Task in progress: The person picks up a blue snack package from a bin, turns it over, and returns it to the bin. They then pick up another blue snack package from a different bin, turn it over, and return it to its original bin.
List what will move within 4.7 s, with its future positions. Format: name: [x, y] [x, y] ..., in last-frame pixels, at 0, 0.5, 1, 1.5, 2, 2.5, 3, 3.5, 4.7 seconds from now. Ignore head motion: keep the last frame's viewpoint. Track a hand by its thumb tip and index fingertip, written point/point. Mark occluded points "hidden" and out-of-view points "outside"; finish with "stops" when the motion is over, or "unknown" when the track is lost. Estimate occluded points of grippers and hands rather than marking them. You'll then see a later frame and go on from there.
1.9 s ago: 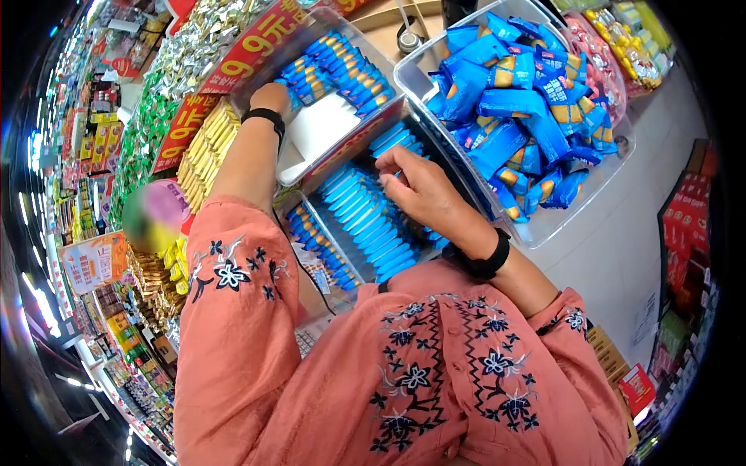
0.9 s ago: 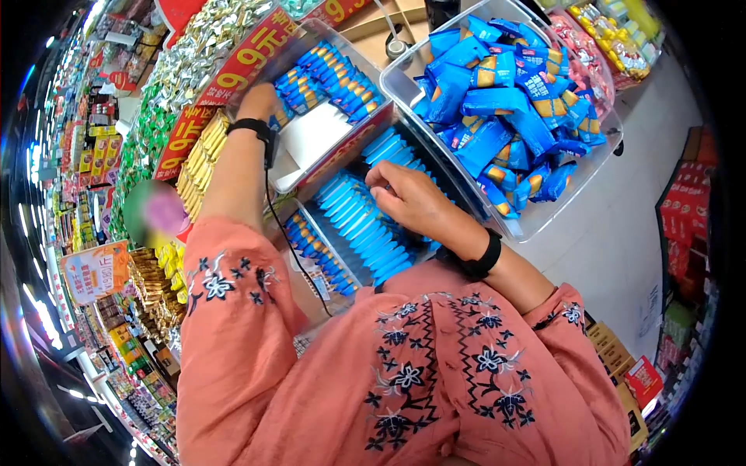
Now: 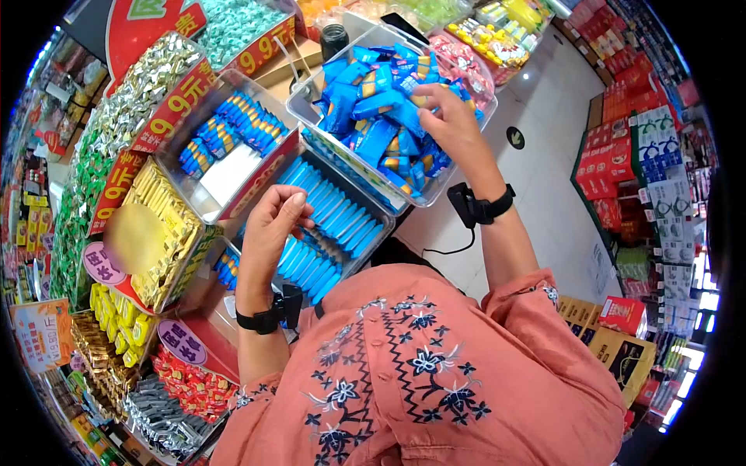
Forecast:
blue snack package: [379, 104] [381, 107] [402, 112] [338, 165] [288, 176] [269, 183] [262, 179] [191, 152] [197, 151]
left hand: [299, 194]/[303, 196] [304, 203]/[310, 206] [324, 177]/[327, 167] [305, 180]/[317, 171] [255, 194]/[269, 187] [248, 190]/[238, 174] [257, 189]/[250, 181] [219, 146]/[214, 148] [208, 85]/[199, 91]
right hand: [425, 112]/[417, 96] [412, 111]/[408, 105] [424, 122]/[419, 114] [373, 154]/[369, 151] [316, 161]/[309, 155] [274, 180]/[275, 174] [270, 176]/[271, 164] [280, 181]/[279, 175] [277, 196]/[273, 194]

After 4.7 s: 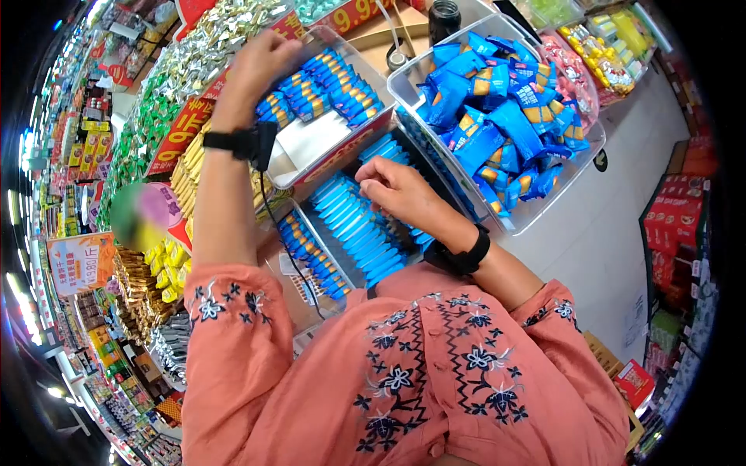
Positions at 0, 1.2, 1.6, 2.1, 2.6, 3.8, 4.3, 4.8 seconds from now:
blue snack package: [448, 98] [450, 81] [432, 110] [372, 167] [363, 169] [363, 199] [358, 211] [363, 244]
left hand: [296, 45]/[285, 49] [360, 196]/[363, 192] [363, 174]/[375, 170] [357, 189]/[369, 171] [348, 195]/[355, 174] [367, 228]/[372, 210] [354, 239]/[361, 218] [343, 258]/[353, 236]
right hand: [363, 185]/[358, 180] [463, 90]/[466, 94] [486, 98]/[469, 91] [410, 146]/[397, 140] [389, 151]/[388, 134] [375, 212]/[381, 182] [374, 214]/[375, 197] [391, 225]/[386, 227]

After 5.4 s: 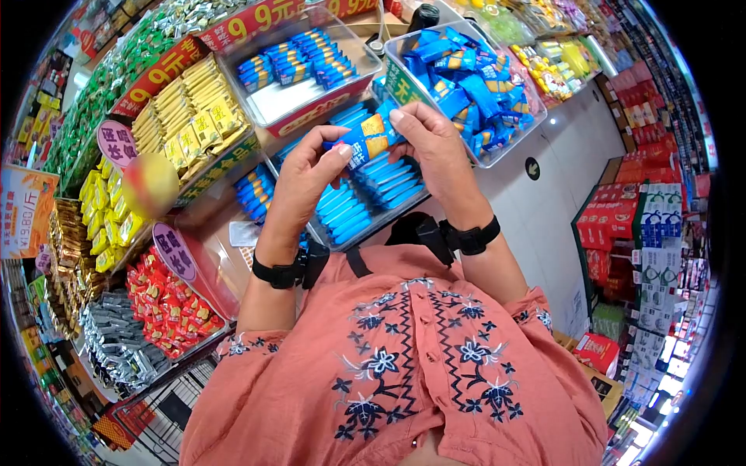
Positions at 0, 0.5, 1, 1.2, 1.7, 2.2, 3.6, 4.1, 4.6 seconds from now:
blue snack package: [371, 136] [376, 119] [288, 58] [288, 67] [301, 71] hidden hidden hidden hidden
blue snack package: hidden [479, 95] [479, 95] [479, 95] [479, 95] [479, 95] [505, 83] [483, 87] [483, 99]
left hand: [348, 146]/[351, 137] [363, 132]/[353, 121] [295, 64]/[287, 55] [290, 73]/[285, 63] [295, 76]/[296, 65] [304, 66]/[296, 60] [487, 89]/[478, 89] [503, 91]/[489, 84] [498, 97]/[487, 92]
right hand: [398, 112]/[390, 123] [401, 105]/[396, 108] [380, 103]/[372, 100] [379, 104]/[369, 103] [367, 103]/[358, 105] [411, 104]/[398, 108] [539, 94]/[515, 84] [515, 97]/[492, 83] [513, 104]/[497, 100]

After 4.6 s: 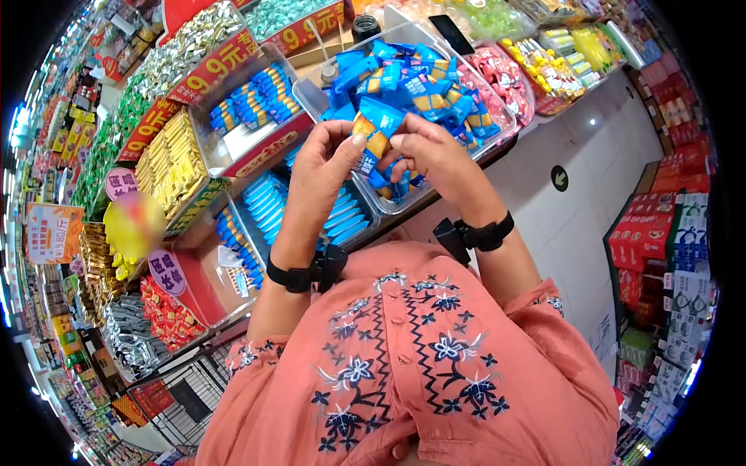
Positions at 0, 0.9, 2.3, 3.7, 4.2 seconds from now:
blue snack package: [373, 134] [371, 140] [298, 156] [224, 108] [227, 127]
left hand: [360, 136]/[361, 129] [343, 128]/[355, 131] [292, 167]/[297, 146] [228, 114]/[229, 115] [230, 115]/[223, 110]
right hand: [394, 137]/[379, 135] [397, 117]/[392, 126] [305, 158]/[305, 142] [326, 138]/[326, 127] [339, 135]/[341, 127]

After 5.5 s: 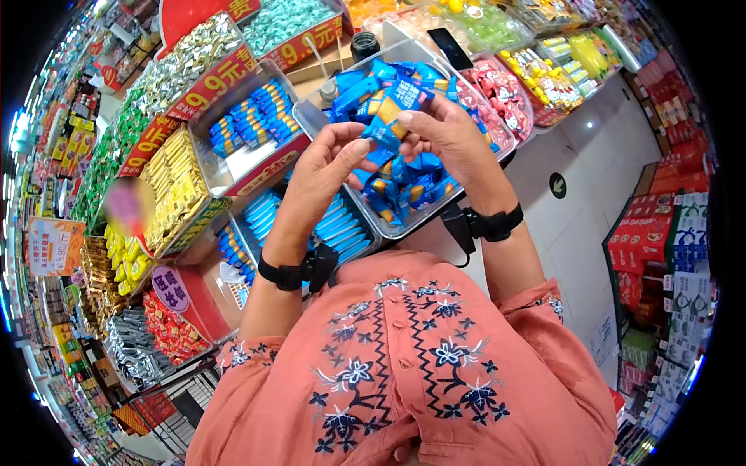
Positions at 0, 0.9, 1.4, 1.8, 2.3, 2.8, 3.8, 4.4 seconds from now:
blue snack package: [392, 113] [347, 134] [344, 146] [327, 163] [321, 157] [252, 121] [256, 136] [261, 137]
left hand: [363, 141]/[366, 131] [332, 150]/[337, 144] [310, 149]/[318, 144] [298, 135]/[308, 127] [295, 163]/[295, 145] [252, 130]/[245, 123] [251, 144]/[254, 136] [255, 135]/[254, 131]
right hand: [405, 112]/[400, 114] [373, 114]/[363, 122] [358, 133]/[353, 143] [336, 145]/[336, 158] [332, 149]/[338, 157] [331, 143]/[329, 134] [335, 143]/[331, 141] [342, 147]/[340, 145]

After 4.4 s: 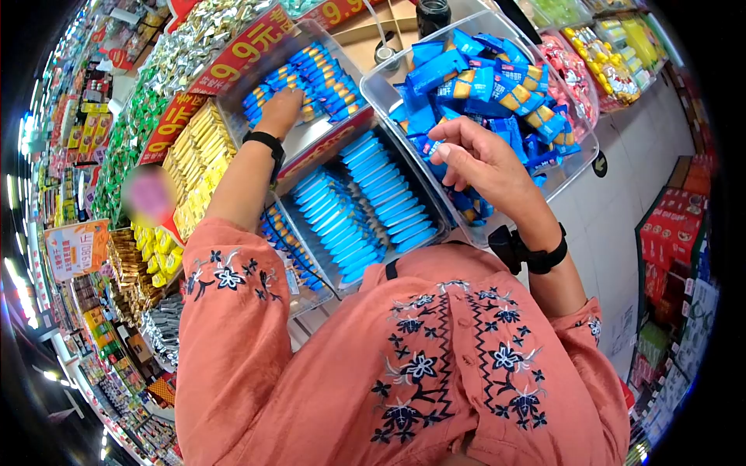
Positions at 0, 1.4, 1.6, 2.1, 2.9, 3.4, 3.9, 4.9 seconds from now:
blue snack package: [466, 86] [468, 98] [471, 106] [479, 152] [436, 146] [414, 164] [293, 96] [308, 118]
left hand: [300, 107]/[299, 102] [387, 167]/[388, 160] [398, 173]/[398, 164] [443, 141]/[450, 134] [400, 143]/[401, 131] [417, 174]/[415, 155] [300, 103]/[292, 95] [311, 107]/[310, 108]
right hand: [443, 149]/[434, 142] [483, 90]/[492, 88] [489, 97]/[494, 97] [533, 155]/[524, 146] [477, 144]/[482, 147] [450, 162]/[456, 164] [457, 141]/[446, 137] unknown

